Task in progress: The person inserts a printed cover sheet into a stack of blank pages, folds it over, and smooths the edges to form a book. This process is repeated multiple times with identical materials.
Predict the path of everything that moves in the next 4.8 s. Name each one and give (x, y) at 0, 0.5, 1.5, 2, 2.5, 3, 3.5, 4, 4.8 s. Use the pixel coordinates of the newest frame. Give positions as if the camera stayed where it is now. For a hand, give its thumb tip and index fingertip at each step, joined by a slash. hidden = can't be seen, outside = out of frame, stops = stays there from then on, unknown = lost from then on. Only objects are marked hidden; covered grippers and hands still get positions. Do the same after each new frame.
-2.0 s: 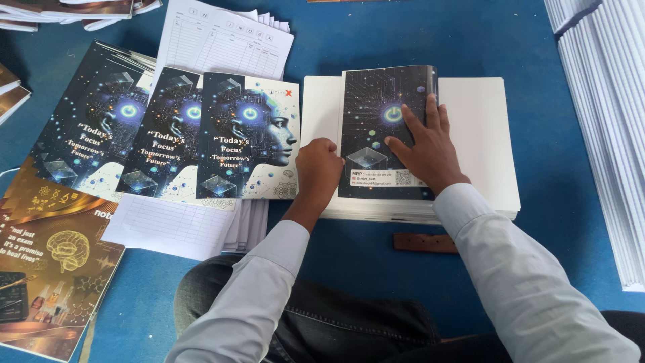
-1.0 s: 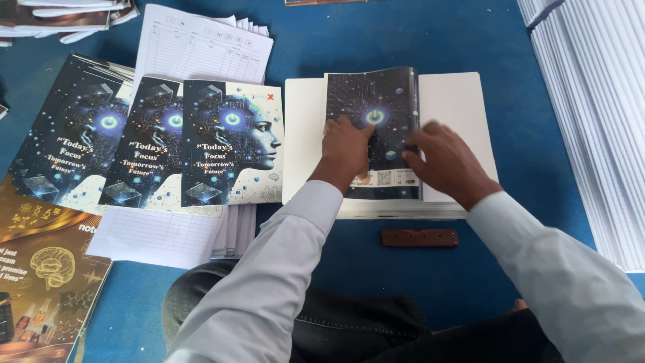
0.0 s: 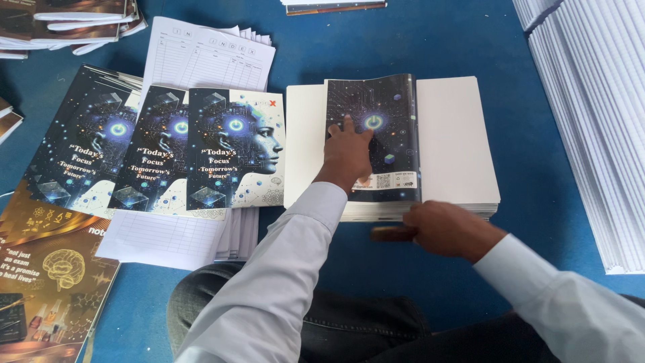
brown wooden creasing block: (401, 234) (405, 179) (416, 88) (417, 80) (412, 136) (417, 178) (417, 210) (441, 248) (441, 248)
left hand: (362, 179)/(371, 129) (362, 183)/(369, 134) (361, 185)/(369, 131) (360, 181)/(370, 130) (363, 187)/(370, 133) (360, 186)/(367, 133) (360, 186)/(366, 133) (362, 186)/(369, 131) (416, 150)/(377, 142)
right hand: (418, 238)/(415, 233) (416, 186)/(407, 168) (422, 98)/(423, 77) (422, 92)/(425, 71) (421, 144)/(413, 128) (424, 187)/(413, 170) (425, 211)/(414, 203) (429, 186)/(434, 176) (422, 155)/(407, 159)

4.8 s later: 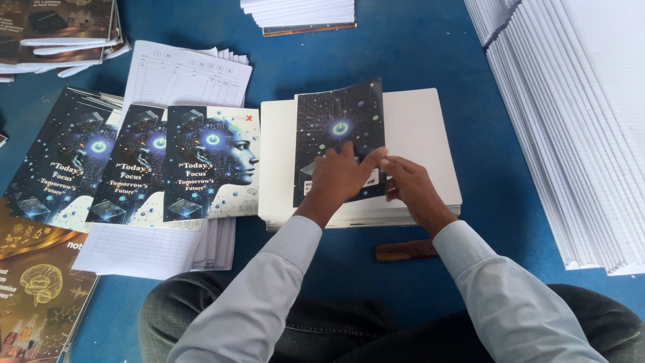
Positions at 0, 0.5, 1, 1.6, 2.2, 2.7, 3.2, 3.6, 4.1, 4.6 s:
dark printed notebook cover: (341, 139) (328, 110) (249, 128) (178, 160) (164, 165) (150, 163) stops
dark printed notebook cover: (408, 131) (408, 131) (408, 131) (408, 131) (408, 131) (351, 153) (349, 151) (350, 150) (350, 146) (359, 145)
left hand: (381, 156)/(347, 150) (349, 136)/(337, 126) (205, 134)/(199, 109) (130, 175)/(119, 157) (138, 195)/(105, 184) (161, 171)/(137, 159) (269, 178)/(251, 166) (270, 182)/(263, 174) (271, 179)/(264, 173) (262, 158)/(258, 151)
right hand: (385, 161)/(374, 166) (387, 166)/(375, 160) (381, 166)/(379, 161) (386, 167)/(389, 159) (409, 169)/(424, 155) (423, 172)/(450, 170) (434, 162)/(460, 156) (448, 156)/(457, 151) (451, 145)/(462, 137) (469, 143)/(469, 141)

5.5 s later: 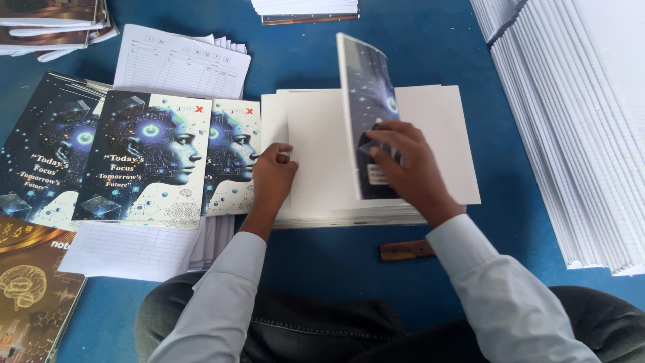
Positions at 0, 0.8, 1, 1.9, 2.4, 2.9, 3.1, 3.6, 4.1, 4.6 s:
dark printed notebook cover: (363, 126) (338, 130) (341, 134) (342, 140) (343, 141) stops
brown wooden creasing block: (411, 249) (411, 249) (411, 249) (411, 249) (411, 249) (411, 249) (411, 249) (398, 249) (378, 180) (380, 157)
left hand: (295, 163)/(290, 150) (304, 150)/(299, 162) (304, 151)/(294, 151) (301, 161)/(294, 151) (299, 158)/(297, 146) (325, 168)/(323, 151) (332, 178)/(322, 152) (333, 176)/(331, 134) (331, 172)/(341, 135) (330, 171)/(342, 139)
right hand: (374, 151)/(369, 137) (341, 137)/(348, 105) (341, 140)/(350, 109) (336, 149)/(346, 120) (337, 151)/(346, 123) (369, 179)/(378, 183) (391, 247)/(403, 241) (402, 250)/(405, 246) (391, 184)/(372, 165) (385, 162)/(373, 147)

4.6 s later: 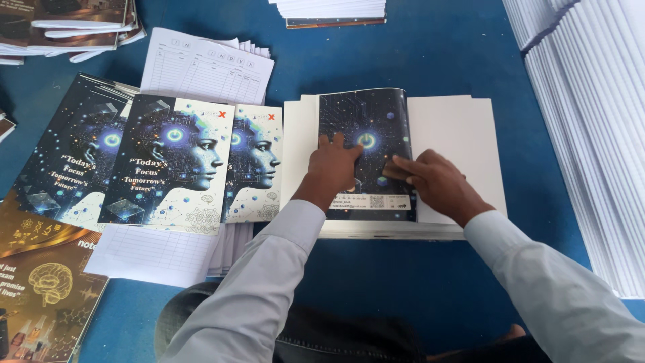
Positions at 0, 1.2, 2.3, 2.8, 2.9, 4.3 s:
brown wooden creasing block: (402, 170) (398, 119) (406, 261) (421, 260) stops
left hand: (349, 182)/(362, 148) (345, 179)/(360, 150) (347, 177)/(361, 147) (349, 179)/(349, 155) (356, 178)/(351, 160) (295, 175)/(303, 157)
right hand: (408, 175)/(394, 160) (402, 126)/(393, 107) (412, 255)/(412, 260) (408, 206)/(419, 190) (405, 205)/(409, 192) (412, 186)/(407, 183)

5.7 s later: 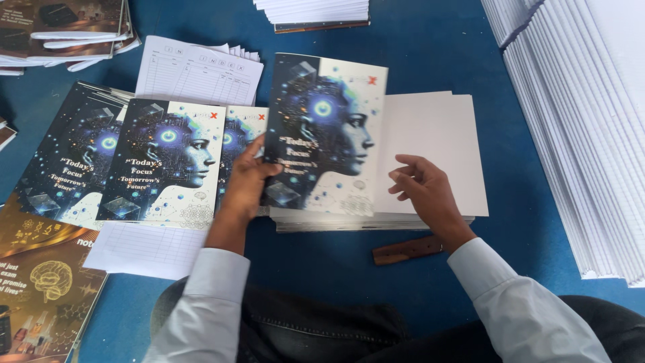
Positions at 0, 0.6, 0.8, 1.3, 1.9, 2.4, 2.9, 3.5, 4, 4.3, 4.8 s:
dark printed notebook cover: (322, 134) (161, 154) (156, 162) (139, 163) stops
dark printed notebook cover: (423, 141) (423, 141) (423, 141) (423, 141) (369, 152) (382, 148) (388, 138) (381, 139) (346, 133) (335, 134) (336, 136)
left hand: (281, 169)/(274, 132) (123, 179)/(120, 149) (108, 185)/(93, 155) (89, 190)/(91, 169) (278, 170)/(272, 163) (298, 173)/(283, 164) (289, 164)/(277, 158) (309, 170)/(303, 157) (311, 169)/(304, 152) (318, 159)/(316, 170) (317, 163)/(310, 166)
right hand: (396, 174)/(399, 159) (398, 172)/(404, 157) (399, 174)/(405, 160) (440, 156)/(446, 142) (476, 174)/(509, 173) (473, 167)/(497, 165) (494, 142)/(502, 138) (475, 122)/(458, 118) (352, 175)/(355, 150) (338, 172)/(343, 150) (363, 142)/(383, 108)

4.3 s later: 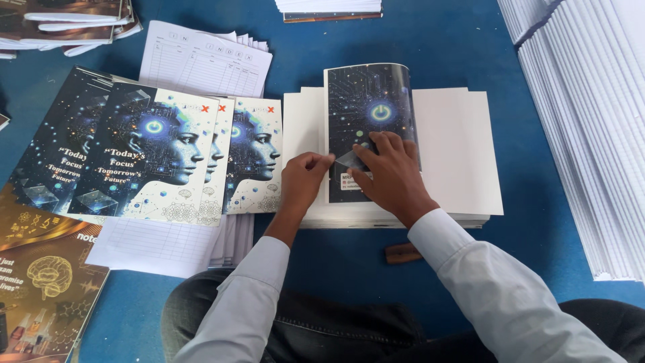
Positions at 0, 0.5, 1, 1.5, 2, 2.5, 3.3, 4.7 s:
brown wooden creasing block: (406, 253) (406, 253) (406, 253) (406, 253) (406, 253) (406, 253) (406, 253) (412, 176)
left hand: (330, 157)/(327, 168) (329, 160)/(321, 164) (325, 167)/(318, 160) (325, 168)/(319, 163) (324, 168)/(320, 162) (322, 166)/(324, 153) (361, 176)/(364, 133) (362, 177)/(367, 141)
right hand: (352, 171)/(358, 148) (379, 140)/(399, 105) (375, 146)/(397, 111) (374, 148)/(396, 113) (372, 151)/(393, 115) (372, 152)/(392, 118) (408, 205)/(412, 204) (428, 183)/(414, 164)

